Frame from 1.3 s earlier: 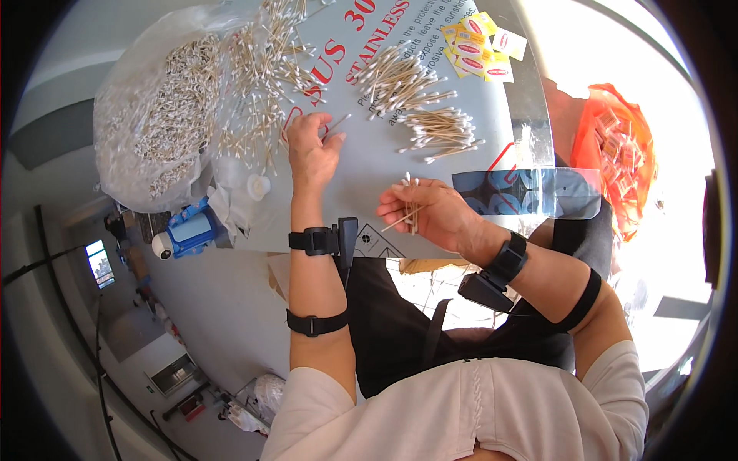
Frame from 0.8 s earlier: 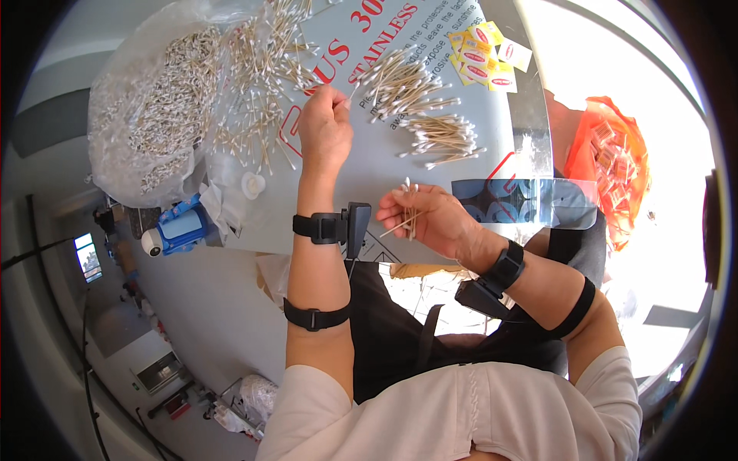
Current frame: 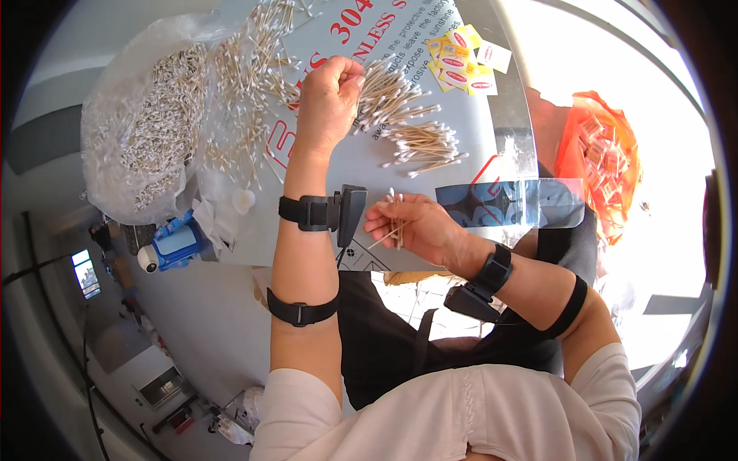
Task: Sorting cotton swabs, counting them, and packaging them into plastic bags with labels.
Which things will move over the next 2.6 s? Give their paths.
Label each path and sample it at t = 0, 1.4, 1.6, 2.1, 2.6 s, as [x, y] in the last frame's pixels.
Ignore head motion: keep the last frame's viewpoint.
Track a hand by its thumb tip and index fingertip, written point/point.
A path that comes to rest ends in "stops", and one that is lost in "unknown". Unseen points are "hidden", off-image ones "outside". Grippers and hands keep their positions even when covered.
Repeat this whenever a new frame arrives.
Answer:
small bunch of cotton swabs: [394, 221] [395, 220] [396, 219] [394, 212] [395, 267]
single cotton swab: hidden [333, 104] [357, 89] hidden hidden
left hand: [358, 78]/[357, 72] [328, 114]/[322, 108] [343, 101]/[336, 89] [344, 52]/[345, 36] [321, 144]/[322, 135]
right hand: [382, 203]/[373, 215] [381, 203]/[373, 213] [382, 203]/[374, 213] [379, 209]/[385, 225] [389, 278]/[397, 279]

